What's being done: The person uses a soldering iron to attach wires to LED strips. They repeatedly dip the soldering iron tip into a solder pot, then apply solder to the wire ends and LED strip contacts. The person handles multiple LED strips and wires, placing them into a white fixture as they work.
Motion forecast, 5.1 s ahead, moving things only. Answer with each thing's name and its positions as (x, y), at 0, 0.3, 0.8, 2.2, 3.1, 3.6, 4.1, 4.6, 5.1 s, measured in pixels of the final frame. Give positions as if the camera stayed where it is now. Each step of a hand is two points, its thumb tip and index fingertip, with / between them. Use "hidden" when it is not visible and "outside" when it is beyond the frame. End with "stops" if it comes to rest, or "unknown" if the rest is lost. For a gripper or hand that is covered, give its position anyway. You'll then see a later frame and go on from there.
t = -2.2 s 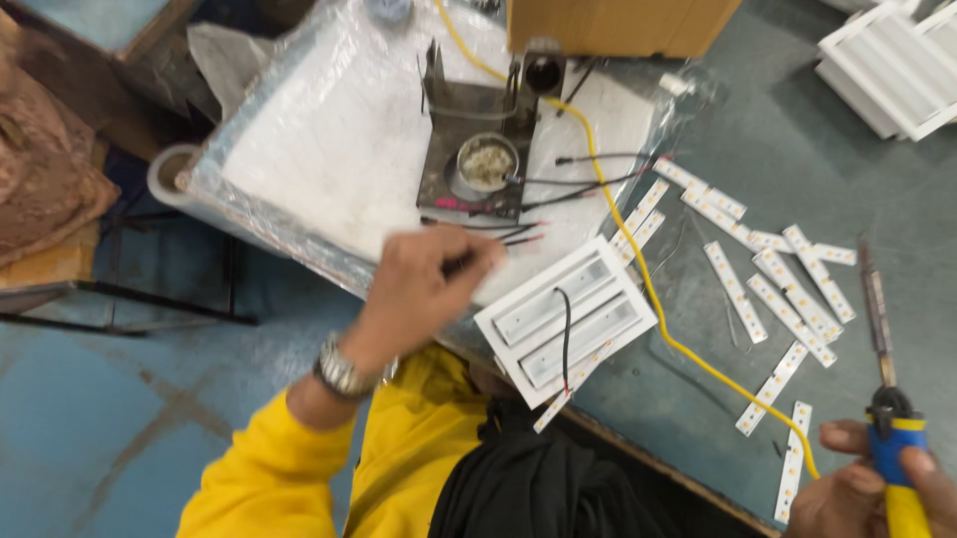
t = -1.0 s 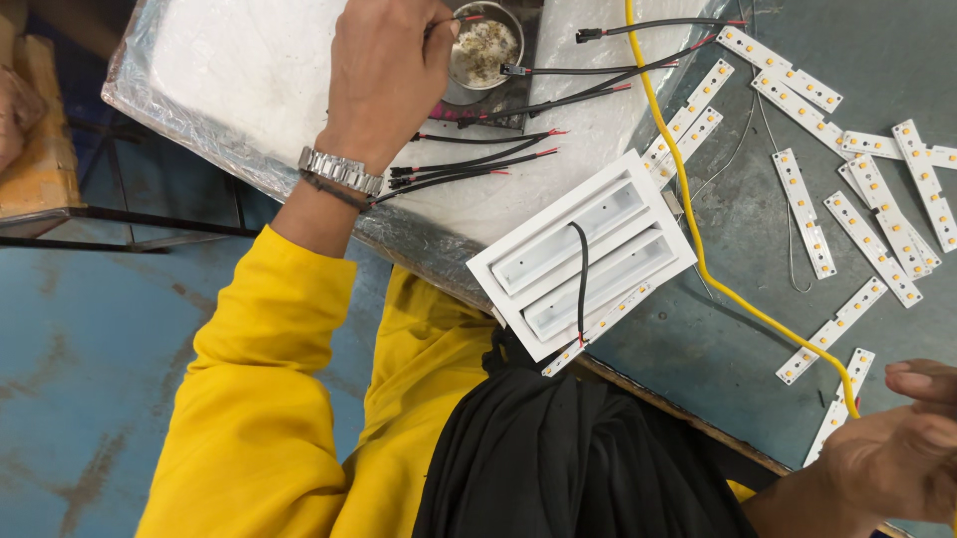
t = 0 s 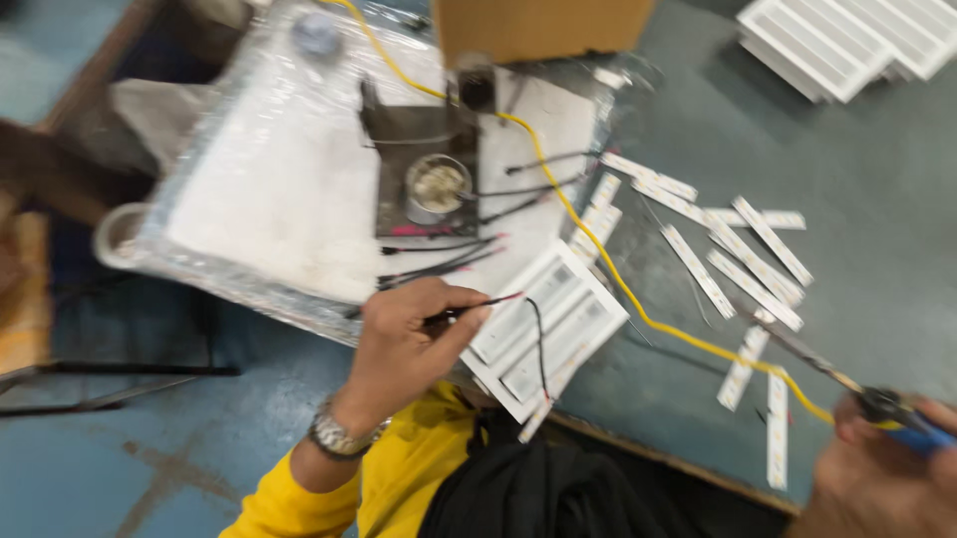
yellow and blue soldering iron: (885, 409) (842, 454) (771, 444) (860, 426) (846, 435) stops
short black connector wire with red tip: (456, 311) (451, 347) (481, 366) (609, 385) (654, 386) (654, 386) (658, 385) (666, 388) (666, 385)
left hand: (478, 311)/(476, 298) (479, 347)/(476, 332) (503, 370)/(502, 355) (614, 397)/(609, 387) (655, 399)/(649, 394) (656, 396)/(651, 390) (659, 399)/(654, 393) (657, 399)/(661, 401) (661, 392)/(660, 398)
right hand: (948, 465)/(908, 441) (886, 484)/(869, 455) (786, 461)/(794, 443) (922, 438)/(886, 430) (911, 447)/(863, 429) (906, 444)/(861, 425) (912, 445)/(866, 424) (911, 448)/(866, 429) (911, 450)/(864, 434)

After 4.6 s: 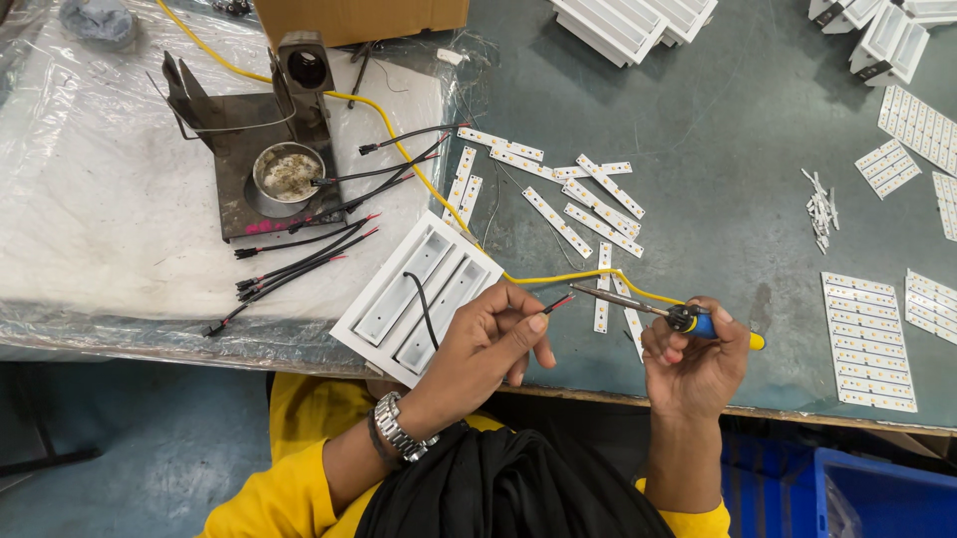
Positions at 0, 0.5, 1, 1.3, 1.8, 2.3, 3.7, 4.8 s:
yellow and blue soldering iron: (686, 320) (686, 320) (686, 321) (689, 320) (686, 321) (689, 317) (731, 293) (659, 248)
short black connector wire with red tip: (544, 309) (545, 308) (546, 307) (546, 307) (548, 306) (547, 306) hidden (407, 147)
short black connector wire with red tip: (308, 262) (308, 262) (308, 262) (308, 262) (308, 262) (308, 262) (308, 262) (305, 214)
right hand: (725, 315)/(695, 310) (725, 317)/(695, 314) (726, 318)/(696, 316) (729, 316)/(699, 313) (727, 316)/(697, 311) (728, 312)/(699, 308) (769, 300)/(735, 295) (677, 299)/(683, 265)

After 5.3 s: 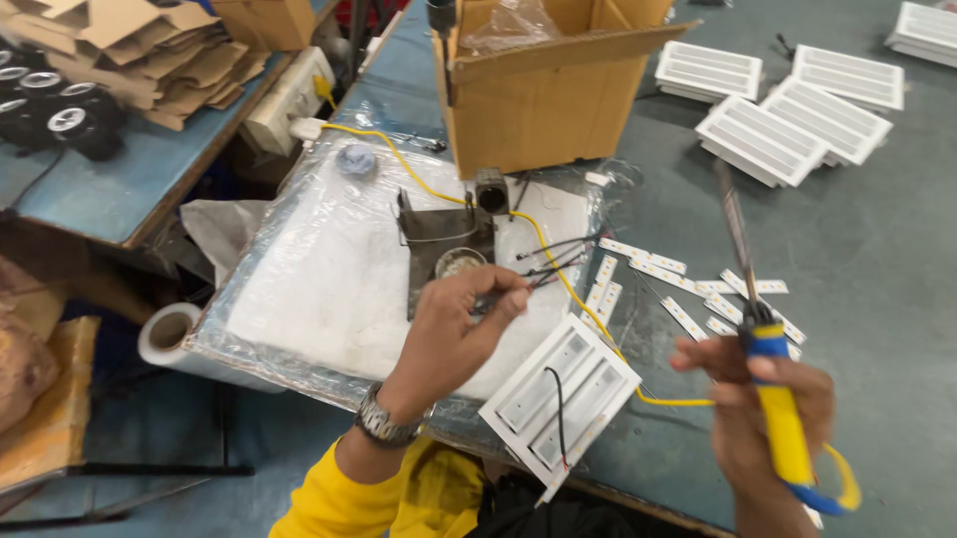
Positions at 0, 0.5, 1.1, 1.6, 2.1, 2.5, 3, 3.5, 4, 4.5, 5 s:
yellow and blue soldering iron: (763, 329) (714, 363) (824, 378) (744, 383) (750, 366) (738, 363) (770, 420) (753, 447) (749, 393) (768, 395) (789, 396)
short black connector wire with red tip: (490, 299) (579, 425) (589, 445) (601, 450) (610, 447) (611, 439) (606, 442) (613, 443) (583, 457) (592, 454) (567, 449)
left hand: (523, 296)/(522, 294) (598, 430)/(599, 426) (613, 443)/(615, 452) (624, 450)/(634, 455) (636, 455)/(635, 447) (627, 438)/(623, 438) (623, 432)/(621, 437) (628, 434)/(627, 440) (632, 485)/(648, 472) (622, 452)/(618, 446) (593, 446)/(598, 437)
right hand: (719, 394)/(758, 369) (627, 438)/(693, 408) (704, 428)/(790, 419) (657, 456)/(728, 426) (657, 445)/(738, 404) (649, 439)/(732, 399) (653, 454)/(733, 460) (654, 443)/(713, 475) (683, 470)/(757, 432) (667, 462)/(755, 441) (694, 447)/(779, 443)

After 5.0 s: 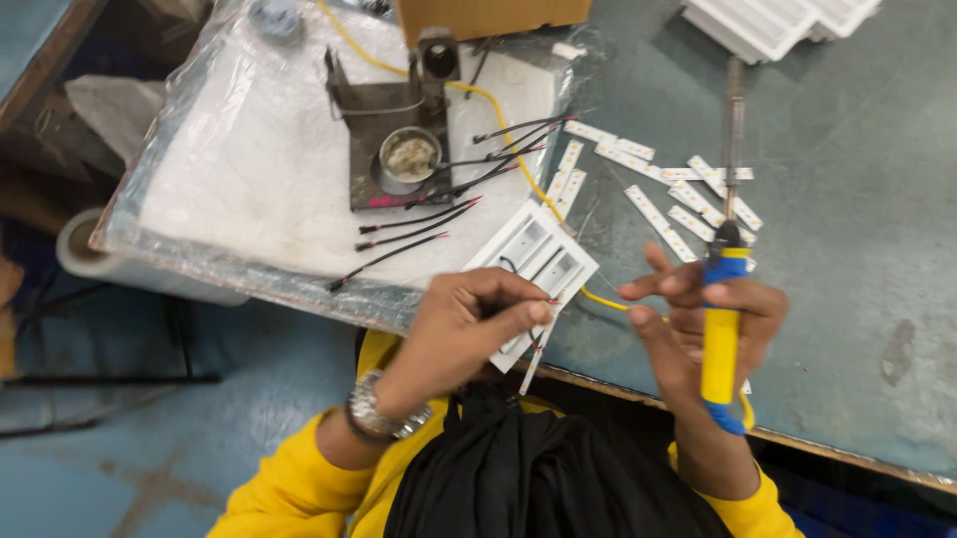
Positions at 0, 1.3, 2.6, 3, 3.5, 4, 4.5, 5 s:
yellow and blue soldering iron: (727, 251) (774, 340) (774, 344) (774, 344) (778, 345) (813, 300) (810, 357) (793, 380)
short black connector wire with red tip: (508, 306) hidden hidden (289, 202) (385, 143) (438, 228) (456, 291) (461, 298)
right hand: (633, 307)/(712, 294) (714, 281)/(722, 269) (709, 283)/(718, 277) (706, 279)/(719, 269) (714, 290)/(726, 277) (781, 343)/(796, 313) (876, 431)/(842, 371) (849, 395)/(822, 378)

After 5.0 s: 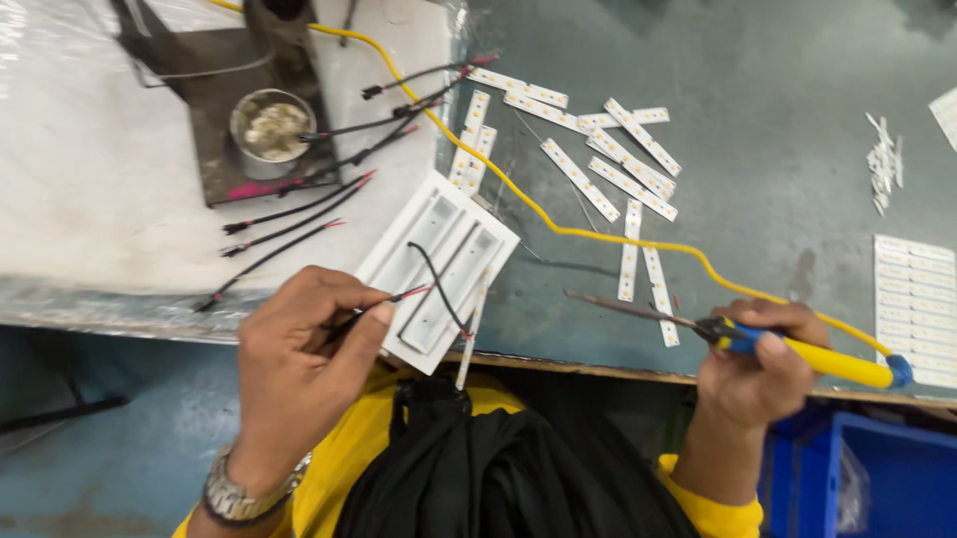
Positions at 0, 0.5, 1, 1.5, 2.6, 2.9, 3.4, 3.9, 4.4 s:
yellow and blue soldering iron: (724, 333) (669, 305) (658, 300) (724, 292) (727, 297) (729, 295) (730, 293) (736, 290) (744, 287)
short black connector wire with red tip: (363, 309) (369, 298) (369, 298) (464, 300) (550, 302) (553, 297) (553, 296) stops
left hand: (384, 307)/(381, 299) (389, 296)/(385, 294) (386, 294)/(384, 290) (482, 308)/(480, 304) (553, 314)/(553, 312) (554, 310)/(554, 308) stops
right hand: (775, 344)/(750, 328) (695, 315)/(695, 297) (687, 307)/(683, 290) (770, 287)/(735, 286) (773, 295)/(731, 294) (774, 293)/(735, 288) (778, 290)/(739, 288) (784, 286)/(744, 282) (794, 283)/(754, 278)

